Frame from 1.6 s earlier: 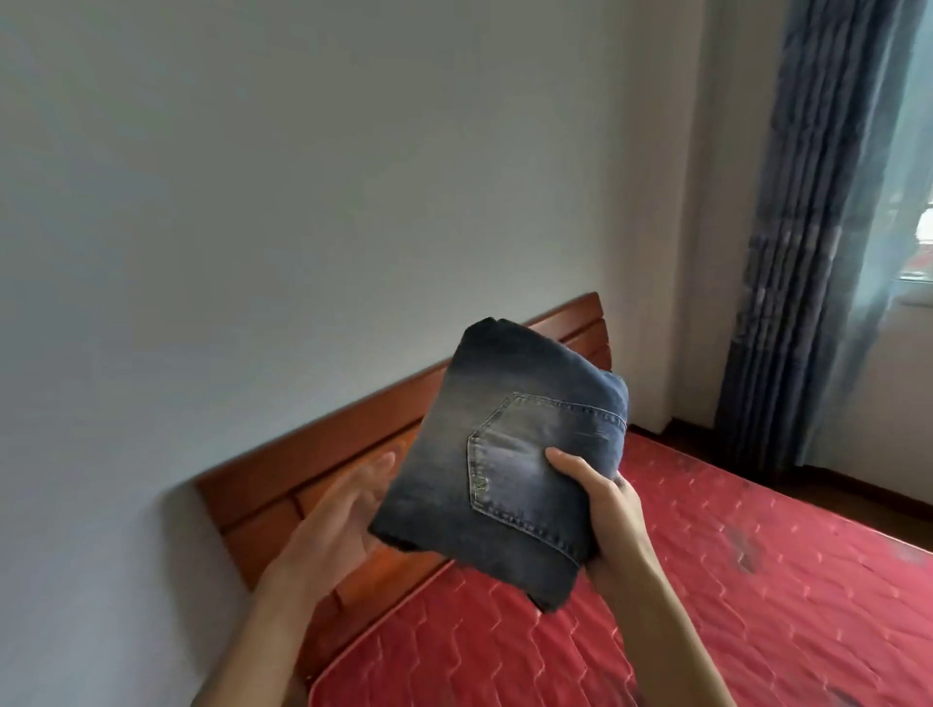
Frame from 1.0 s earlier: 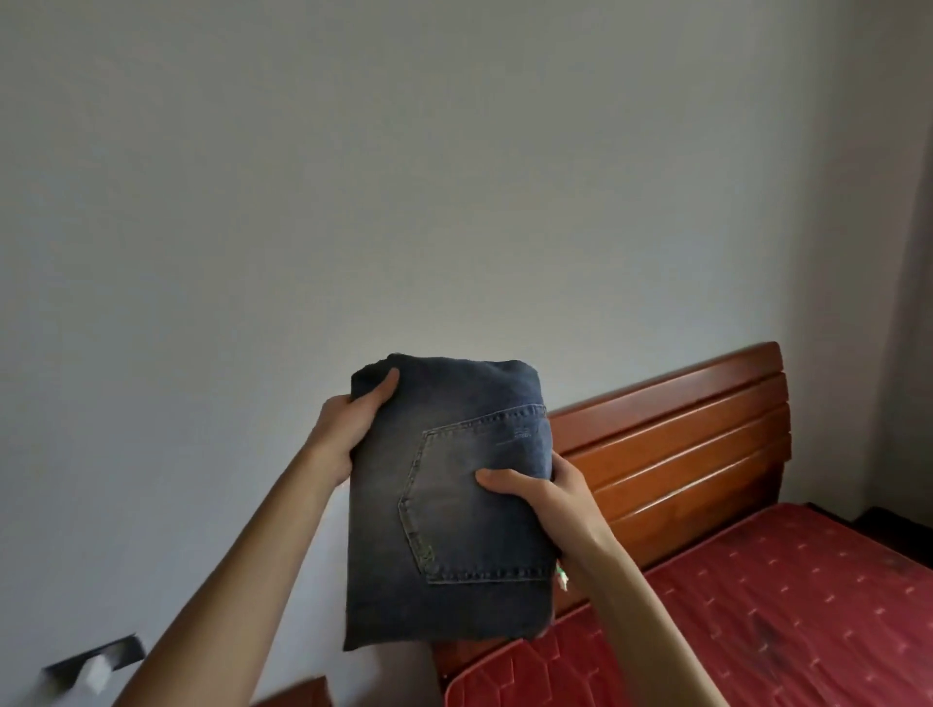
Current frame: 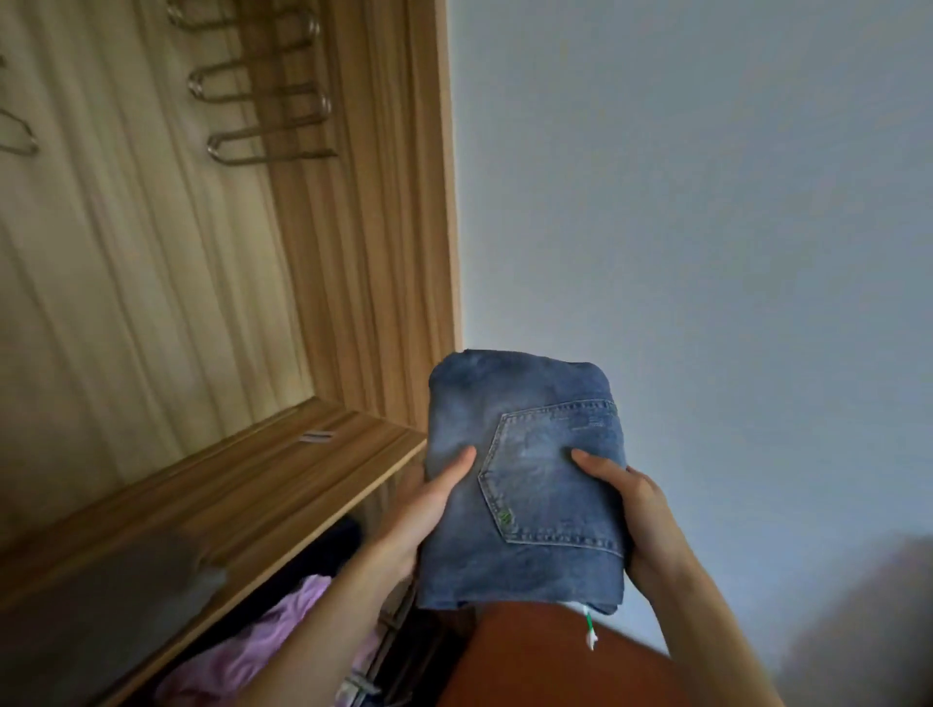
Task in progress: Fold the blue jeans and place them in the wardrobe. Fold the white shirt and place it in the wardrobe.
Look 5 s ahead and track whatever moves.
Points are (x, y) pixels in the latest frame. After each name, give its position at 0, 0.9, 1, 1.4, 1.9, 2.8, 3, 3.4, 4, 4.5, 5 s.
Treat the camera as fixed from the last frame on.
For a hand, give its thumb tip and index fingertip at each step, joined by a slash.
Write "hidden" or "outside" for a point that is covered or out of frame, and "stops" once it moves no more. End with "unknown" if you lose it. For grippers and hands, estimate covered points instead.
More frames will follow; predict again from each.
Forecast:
blue jeans: (525, 481) (160, 504) (117, 528) (78, 595) (70, 604) (109, 580) (109, 580) (109, 580) hidden hidden hidden
left hand: (477, 447)/(475, 454) (59, 505)/(74, 518) (13, 532)/(18, 547) (49, 642)/(42, 658) (85, 634)/(51, 650) (113, 690)/(114, 701) outside outside unknown
right hand: (571, 461)/(564, 459) (199, 488)/(193, 495) (165, 510)/(154, 522) (109, 583)/(135, 546) (80, 585)/(72, 560) (179, 631)/(185, 644) outside outside unknown

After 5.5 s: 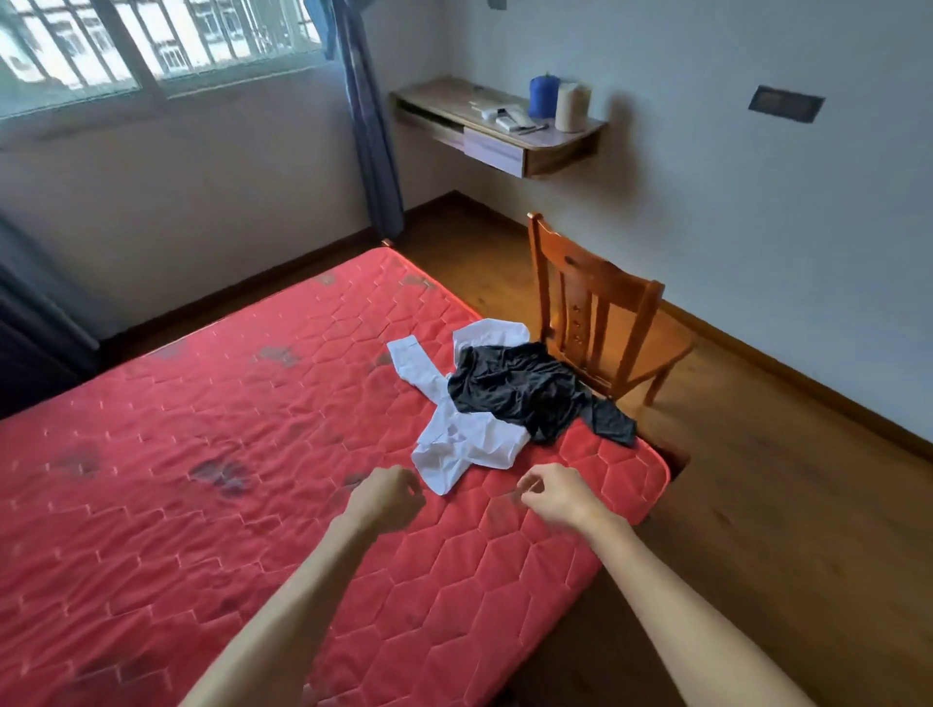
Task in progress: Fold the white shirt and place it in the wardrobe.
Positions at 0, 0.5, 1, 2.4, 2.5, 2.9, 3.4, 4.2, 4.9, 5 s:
white shirt: (459, 427) (459, 427) (459, 427) (324, 347) (308, 351) (268, 461) outside outside outside outside
left hand: (417, 493)/(424, 496) (404, 449)/(412, 456) (427, 461)/(433, 462) (107, 248)/(135, 236) (40, 234)/(77, 216) outside outside outside unknown
right hand: (530, 494)/(517, 489) (498, 444)/(493, 446) (482, 452)/(471, 447) (443, 205)/(434, 188) (443, 191)/(436, 182) (428, 269)/(426, 288) (309, 521)/(304, 503) (130, 405)/(103, 406) outside outside

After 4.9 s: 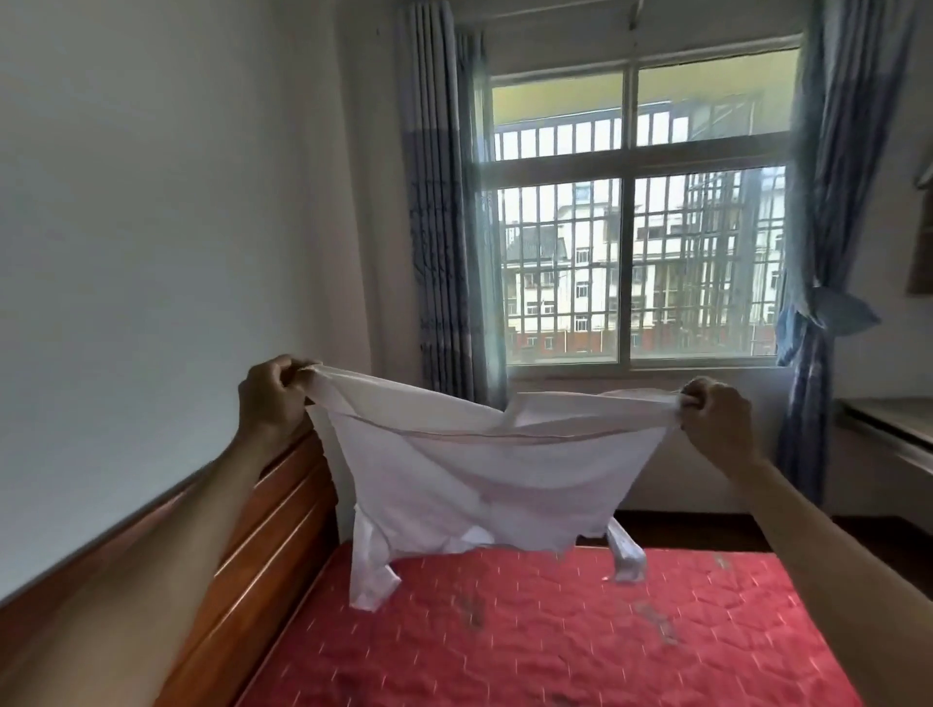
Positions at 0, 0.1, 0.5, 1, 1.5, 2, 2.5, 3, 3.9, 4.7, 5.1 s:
white shirt: (488, 474) (486, 507) outside outside outside outside outside outside outside outside outside
left hand: (302, 376)/(317, 369) (301, 433)/(316, 423) outside outside outside outside outside outside outside outside outside
right hand: (689, 405)/(678, 412) (689, 466)/(677, 464) outside outside outside outside outside outside outside outside outside

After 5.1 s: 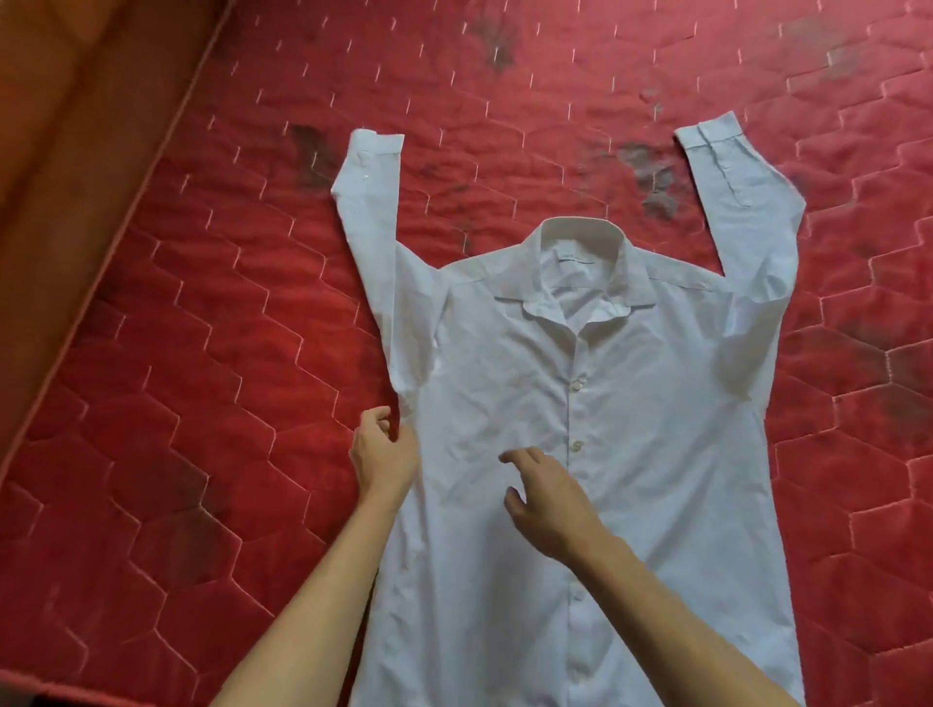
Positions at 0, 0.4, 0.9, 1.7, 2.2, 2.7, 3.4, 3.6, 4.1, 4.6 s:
white shirt: (577, 488) (577, 428) (547, 384) (430, 345) (535, 405) (545, 447) (539, 426) (535, 418) (558, 391) (590, 366)
left hand: (404, 425)/(390, 413) (376, 312)/(372, 299) (261, 302)/(273, 292) (168, 286)/(175, 276) (364, 337)/(367, 287) (385, 376)/(399, 334) (592, 388)/(600, 349) (665, 384)/(659, 362) (671, 372)/(669, 358) (720, 356)/(718, 332)
right hand: (513, 488)/(501, 454) (433, 387)/(426, 372) (429, 364)/(421, 351) (139, 254)/(175, 284) (568, 236)/(567, 209) (705, 367)/(710, 364) (729, 304)/(739, 315) (776, 295)/(765, 293) outside outside

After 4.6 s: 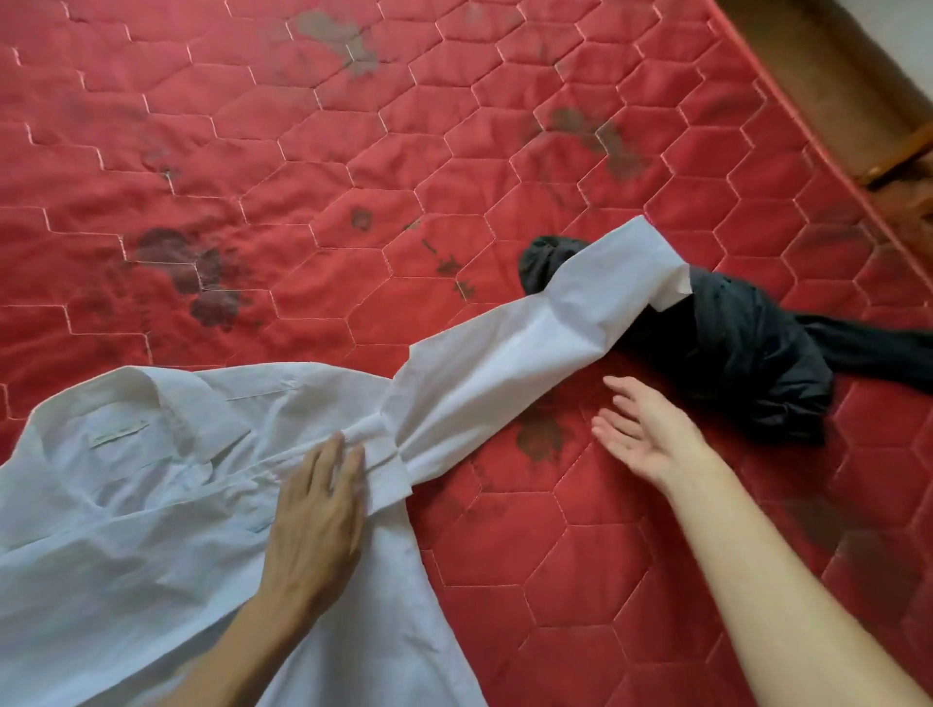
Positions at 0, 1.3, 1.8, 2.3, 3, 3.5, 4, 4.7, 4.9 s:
white shirt: (219, 576) outside (149, 701) (190, 701) outside outside outside (122, 571) (158, 542)
left hand: (348, 495)/(349, 452) (126, 489)/(225, 475) outside outside outside outside outside outside outside
right hand: (601, 384)/(606, 394) (208, 443)/(196, 396) outside (364, 620)/(354, 536) outside outside outside (247, 380)/(280, 368) (316, 466)/(355, 408)

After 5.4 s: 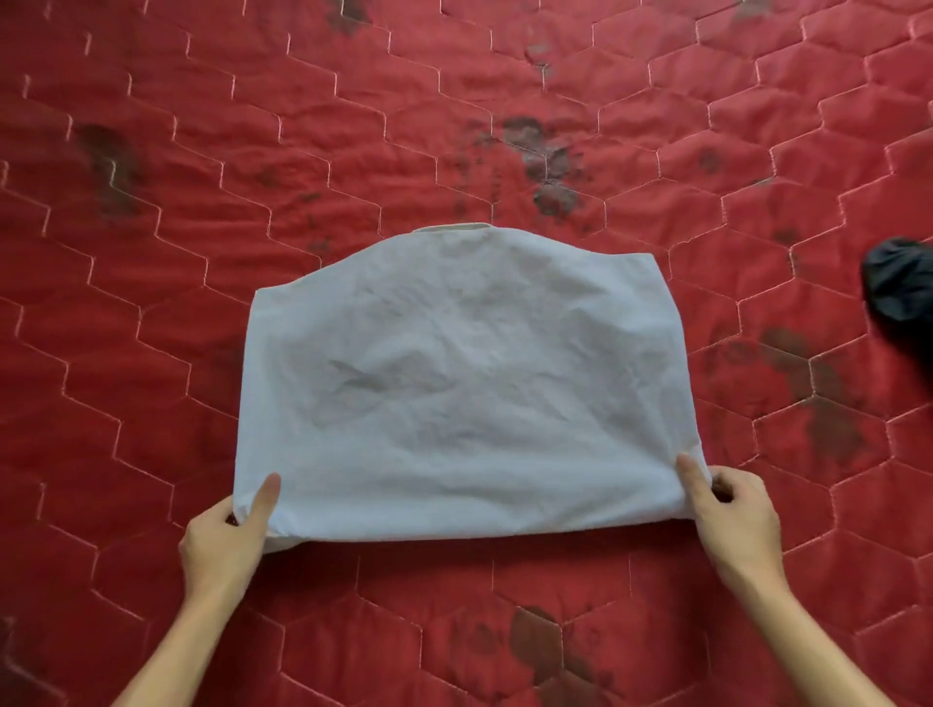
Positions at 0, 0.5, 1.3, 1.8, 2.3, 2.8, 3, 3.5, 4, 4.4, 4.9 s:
white shirt: (469, 391) (463, 444) (361, 440) (334, 478) (324, 466) (332, 461) (329, 459) (333, 540) (293, 439) (318, 427) (331, 445)
left hand: (277, 474)/(241, 540) (262, 547)/(198, 601) (258, 519)/(265, 532) (267, 543)/(240, 558) (196, 493)/(198, 492) (252, 442)/(246, 462) (224, 447)/(209, 461) (257, 621)/(261, 610) (123, 420)/(200, 449) (253, 436)/(247, 425) (265, 474)/(253, 435)
right hand: (684, 452)/(701, 503) (689, 567)/(699, 597) (245, 545)/(278, 414) (368, 569)/(379, 517) (412, 560)/(433, 558) (413, 544)/(433, 545) (409, 547)/(432, 568) (421, 632)/(478, 542) (433, 386)/(409, 401) (387, 411)/(407, 408) (433, 404)/(457, 447)

